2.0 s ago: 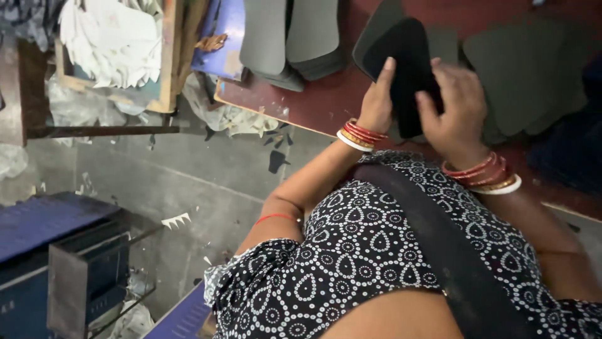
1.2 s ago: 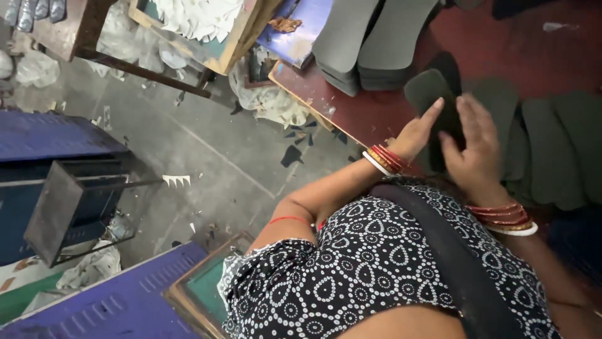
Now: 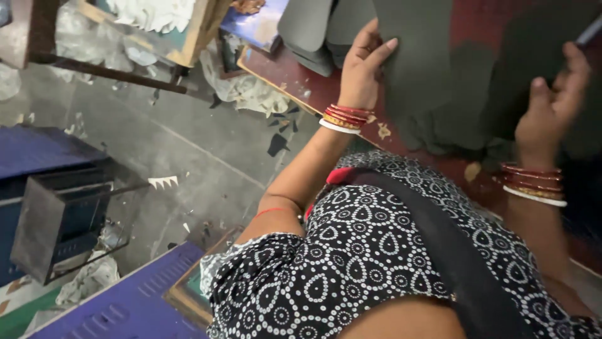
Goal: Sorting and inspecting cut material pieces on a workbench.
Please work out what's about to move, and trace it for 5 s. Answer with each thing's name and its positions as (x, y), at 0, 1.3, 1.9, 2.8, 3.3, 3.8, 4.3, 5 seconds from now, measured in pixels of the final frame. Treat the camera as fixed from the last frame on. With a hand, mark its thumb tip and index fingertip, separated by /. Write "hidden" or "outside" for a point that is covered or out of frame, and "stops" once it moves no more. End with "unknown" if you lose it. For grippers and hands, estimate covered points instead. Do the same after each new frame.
bunch of dark green and black cut pieces: (416, 57) (501, 93) (501, 93) (501, 93) (501, 93) (501, 93) hidden hidden
dark green cut piece: (531, 61) (596, 84) hidden hidden hidden hidden hidden hidden
bunch of dark green and black cut pieces: hidden hidden outside outside outside outside (524, 56) (468, 88)
left hand: (391, 46)/(388, 21) (413, 90)/(415, 79) (417, 87)/(414, 84) (425, 90)/(427, 82) (422, 107)/(419, 104) (418, 85)/(430, 83) (470, 97)/(494, 80) (421, 95)/(449, 72)
right hand: (536, 88)/(564, 57) (584, 71)/outside outside unknown

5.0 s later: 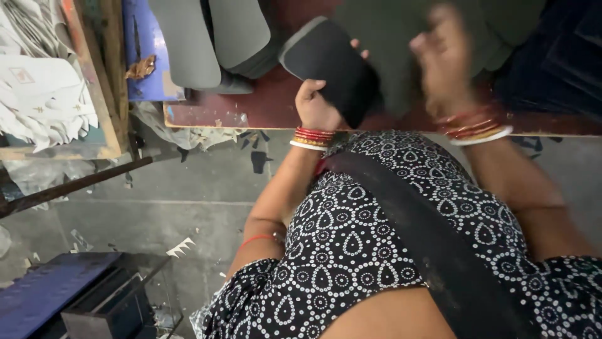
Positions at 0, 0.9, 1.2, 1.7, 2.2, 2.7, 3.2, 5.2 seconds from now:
bunch of dark green and black cut pieces: (334, 71) (295, 64) (328, 53) (356, 51) (301, 78) (393, 23) stops
left hand: (322, 81)/(337, 44) (303, 64)/(316, 37) (338, 66)/(342, 48) (346, 49)/(371, 40) (303, 80)/(307, 72) (341, 59)/(325, 37) (337, 81)/(333, 69) (330, 84)/(325, 80)
right hand: (418, 40)/(427, 19) (384, 59)/(374, 46) (355, 64)/(362, 23) (404, 48)/(427, 3) (393, 51)/(385, 37) (448, 7)/outside outside outside

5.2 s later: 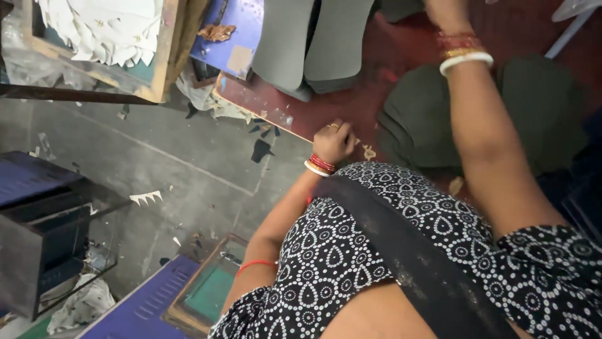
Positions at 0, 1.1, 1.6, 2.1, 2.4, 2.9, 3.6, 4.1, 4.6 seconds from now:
dark green cut piece: hidden (415, 104) (429, 115) (429, 115) (429, 115) hidden hidden hidden hidden
dark green cut piece: hidden hidden hidden hidden (454, 70) (398, 122) (396, 134) (399, 129) (401, 120)
left hand: (351, 133)/(349, 128) (367, 106)/(361, 84) (341, 121)/(343, 113) (342, 125)/(342, 120) (343, 126)/(345, 120) (376, 125)/(379, 114) (381, 137)/(384, 131) (379, 152)/(377, 130) (378, 144)/(377, 121)
right hand: outside (433, 123)/(440, 97) unknown

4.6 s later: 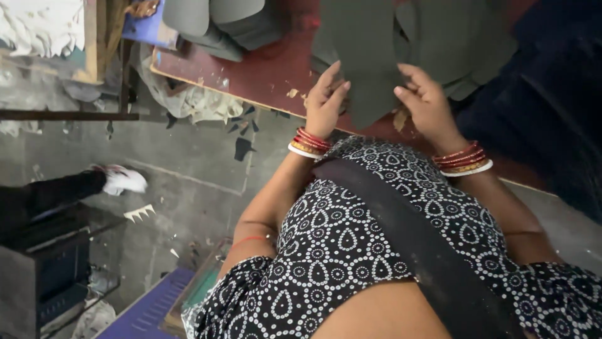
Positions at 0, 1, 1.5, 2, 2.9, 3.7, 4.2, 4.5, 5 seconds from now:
dark green cut piece: (367, 57) (392, 65) (392, 65) (392, 65) hidden hidden hidden hidden hidden
bunch of dark green and black cut pieces: hidden hidden outside outside (288, 81) (328, 70) (302, 74) (325, 63) (343, 66)
left hand: (346, 85)/(341, 61) (314, 92)/(310, 89) (322, 105)/(318, 100) (327, 87)/(322, 68) (279, 74)/(302, 60) (316, 67)/(345, 61) (290, 69)/(315, 55) (329, 85)/(333, 64) (332, 89)/(339, 63)

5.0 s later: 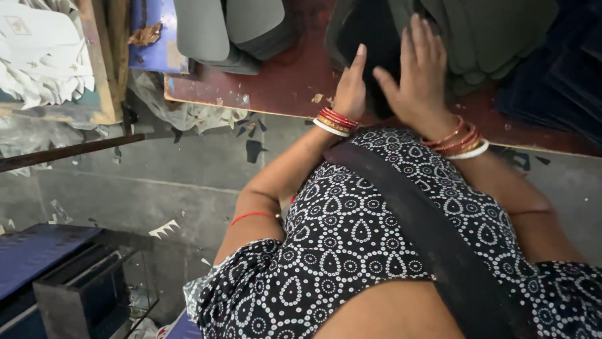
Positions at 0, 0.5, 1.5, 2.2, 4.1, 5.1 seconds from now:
bunch of dark green and black cut pieces: (369, 47) (377, 56) (330, 61) (338, 61) (404, 50) (404, 50)
left hand: (356, 75)/(362, 45) (359, 49)/(374, 50) (329, 63)/(338, 49) (333, 67)/(339, 58) (347, 94)/(348, 88) (351, 98)/(349, 89)
right hand: (383, 65)/(408, 29) (390, 63)/(408, 44) (413, 37)/(426, 1) (401, 44)/(393, 19) outside outside

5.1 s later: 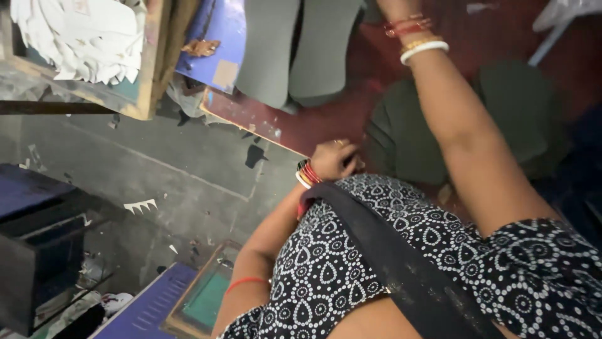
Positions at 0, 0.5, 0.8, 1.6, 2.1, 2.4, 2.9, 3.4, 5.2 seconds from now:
bunch of dark green and black cut pieces: hidden hidden hidden (329, 128) (350, 140) (339, 146) (344, 146) (312, 129) (410, 123)
left hand: (356, 158)/(357, 150) (359, 155)/(356, 145) (354, 149)/(355, 139) (331, 144)/(348, 119) (350, 150)/(357, 135) (345, 143)/(361, 130) (332, 141)/(354, 123) (299, 119)/(328, 109) (346, 148)/(349, 134)

